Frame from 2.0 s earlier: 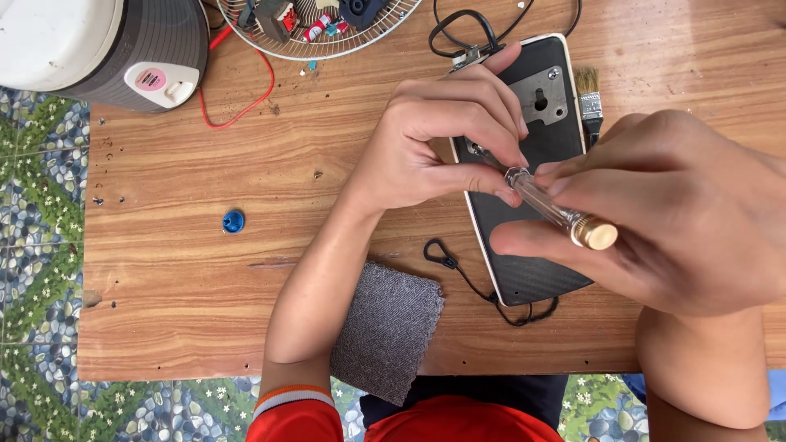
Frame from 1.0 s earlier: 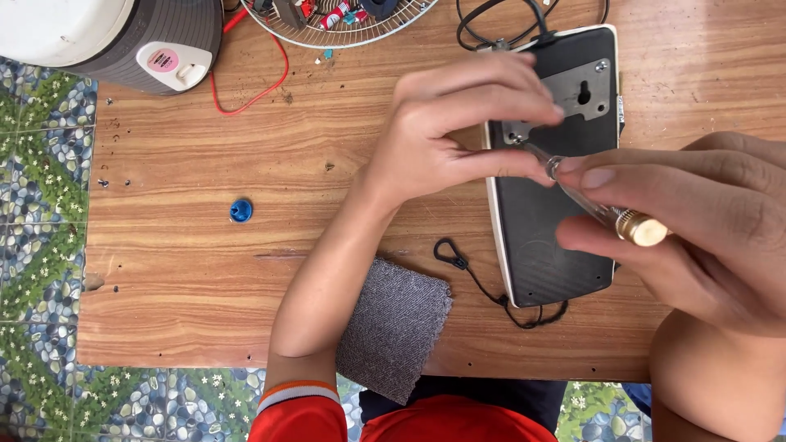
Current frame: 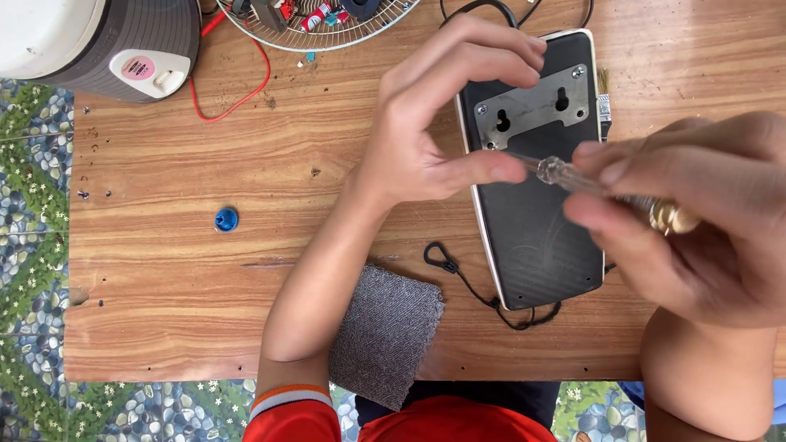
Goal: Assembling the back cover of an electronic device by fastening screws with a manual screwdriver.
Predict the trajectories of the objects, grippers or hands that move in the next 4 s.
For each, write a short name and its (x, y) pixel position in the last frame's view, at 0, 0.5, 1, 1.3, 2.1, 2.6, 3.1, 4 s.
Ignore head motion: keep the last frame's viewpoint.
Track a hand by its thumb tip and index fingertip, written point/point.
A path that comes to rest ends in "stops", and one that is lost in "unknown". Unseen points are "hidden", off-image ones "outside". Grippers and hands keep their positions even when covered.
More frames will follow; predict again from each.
clear-handled screwdriver with brass cap: (583, 183) (553, 200) (552, 193) (560, 205) (559, 199) (553, 205) (546, 205) (546, 171)
black and white electronic device with metal bracket: (534, 172) (537, 175) (535, 173) (540, 184) (539, 187) (547, 185) stops
left hand: (539, 187)/(539, 89) (538, 206)/(516, 174) (527, 203)/(520, 186) (530, 221)/(531, 185) (517, 193)/(520, 179) (521, 204)/(521, 180) (524, 216)/(524, 179) (514, 181)/(526, 172)
right hand: (565, 194)/(618, 176) (536, 239)/(577, 201) (580, 256)/(582, 223) (536, 244)/(582, 204) (574, 238)/(585, 169) (537, 262)/(573, 214) (519, 243)/(584, 196) (563, 218)/(560, 185)

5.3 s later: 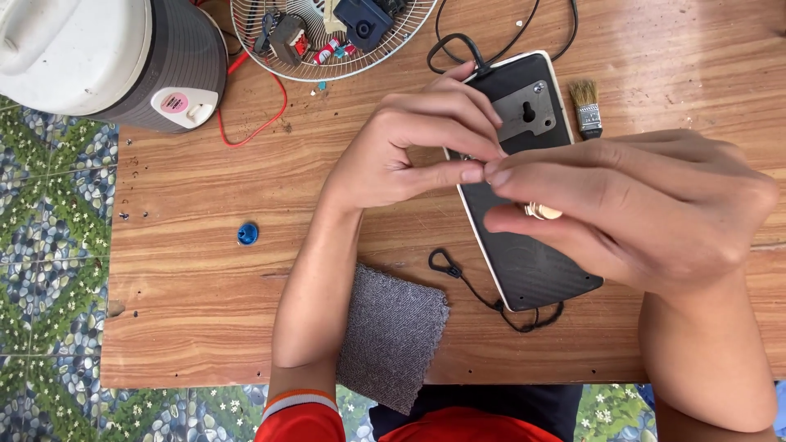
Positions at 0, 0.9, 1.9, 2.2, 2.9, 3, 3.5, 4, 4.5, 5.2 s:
clear-handled screwdriver with brass cap: (522, 200) (507, 201) (525, 174) (511, 182) (523, 191) (516, 188) (516, 214) (506, 221) (506, 196) (523, 190)
left hand: (484, 197)/(490, 165) (493, 193)/(491, 178) (496, 185)/(494, 172) (492, 189)/(484, 166) (497, 191)/(481, 170) (497, 193)/(482, 171) (490, 193)/(481, 168) (484, 186)/(478, 165) (486, 185)/(470, 164) (497, 195)/(490, 172)
right hand: (484, 206)/(510, 173) (467, 230)/(509, 181) (496, 186)/(522, 147) (496, 195)/(498, 157) (509, 208)/(517, 166) (504, 203)/(523, 159) (498, 216)/(488, 182) (508, 215)/(477, 188) (504, 216)/(490, 175) (506, 205)/(514, 162)

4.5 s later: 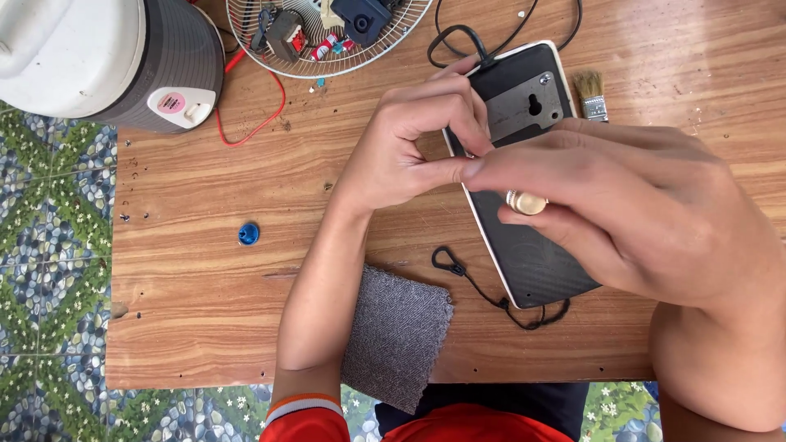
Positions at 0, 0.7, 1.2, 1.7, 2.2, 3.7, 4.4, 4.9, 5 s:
clear-handled screwdriver with brass cap: (510, 195) (528, 188) (522, 172) (517, 205) (520, 202) (521, 211) (512, 208) (503, 223) (513, 211)
left hand: (489, 181)/(471, 159) (500, 191)/(492, 168) (496, 185)/(494, 166) (498, 197)/(492, 167) (497, 197)/(492, 174) (490, 191)/(485, 168) (486, 189)/(482, 177) (481, 186)/(476, 173) (490, 183)/(470, 166)
right hand: (508, 216)/(492, 173) (510, 204)/(518, 158) (502, 194)/(528, 143) (493, 241)/(522, 188) (485, 225)/(523, 181) (507, 230)/(499, 186) (482, 217)/(509, 184) (478, 231)/(472, 182) (486, 216)/(484, 162)

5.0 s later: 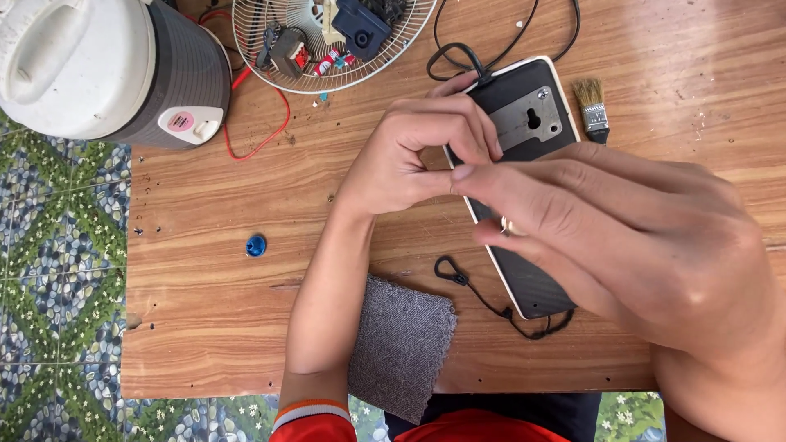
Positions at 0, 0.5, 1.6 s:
right hand: (478, 227)/(473, 176) (478, 217)/(473, 173) (481, 230)/(488, 210)

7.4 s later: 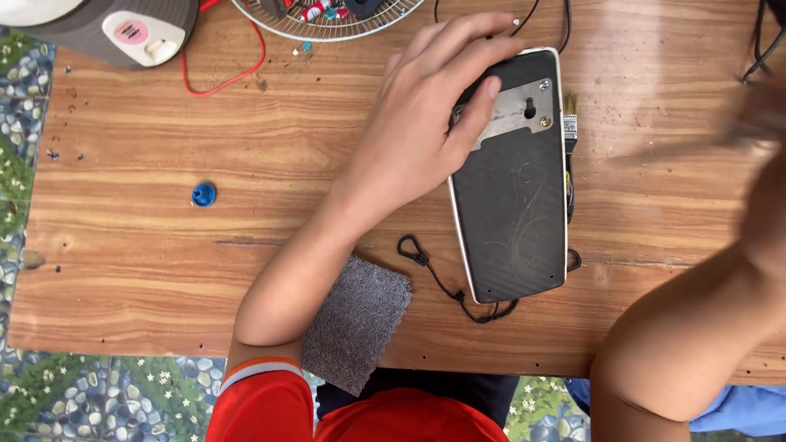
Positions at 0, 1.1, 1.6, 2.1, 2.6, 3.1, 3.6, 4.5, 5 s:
clear-handled screwdriver with brass cap: (700, 147) (620, 128) (637, 114) (643, 128) (626, 109) (588, 163) (623, 149) (623, 158) (618, 128)
black and white electronic device with metal bracket: (510, 176) (522, 185) (576, 183) (557, 156) (542, 158) (549, 161) (536, 166) (542, 163) (544, 163)
left hand: (495, 84)/(522, 44) (492, 93)/(540, 43) (622, 91)/(611, 54) (597, 210)/(609, 89) (579, 120)/(584, 103) (571, 129)/(562, 115) (553, 135)/(573, 122) (567, 137)/(579, 120) (582, 132)/(591, 111)
right hand: outside/(759, 102) (559, 125)/(623, 118) (585, 108)/(624, 94) (582, 120)/(654, 121) (561, 120)/(629, 120) (543, 155)/(616, 134) (591, 165)/(587, 114) (545, 190)/(592, 128) (555, 172)/(626, 109)

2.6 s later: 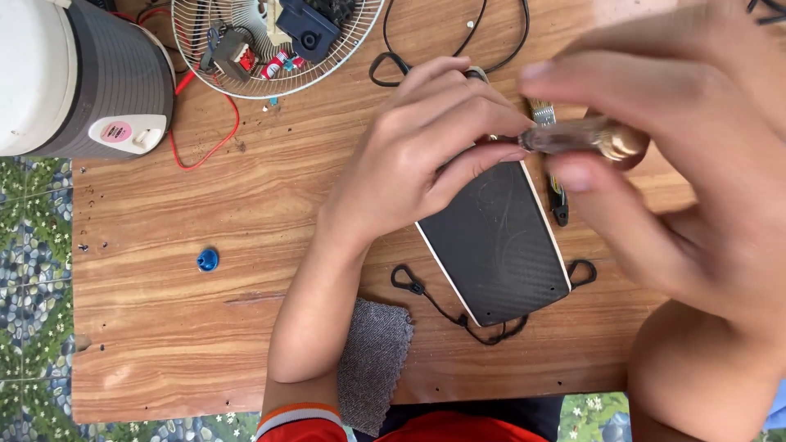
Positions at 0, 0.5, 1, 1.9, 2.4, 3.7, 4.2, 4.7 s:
clear-handled screwdriver with brass cap: (565, 138) (534, 204) (557, 194) (566, 199) (566, 155) (528, 161) (542, 160) (518, 186)
left hand: (519, 155)/(517, 138) (508, 170)/(498, 154) (499, 171)/(516, 156) (514, 170)/(523, 151) (528, 165)/(531, 142) (507, 167)/(502, 150) (502, 167)/(502, 147) (491, 173)/(497, 151)
right hand: (499, 158)/(570, 149) (488, 199)/(556, 170) (530, 213)/(504, 165) (491, 242)/(523, 172) (509, 212)/(570, 133) (485, 176)/(563, 135) (475, 197)/(521, 117) (521, 230)/(491, 158)

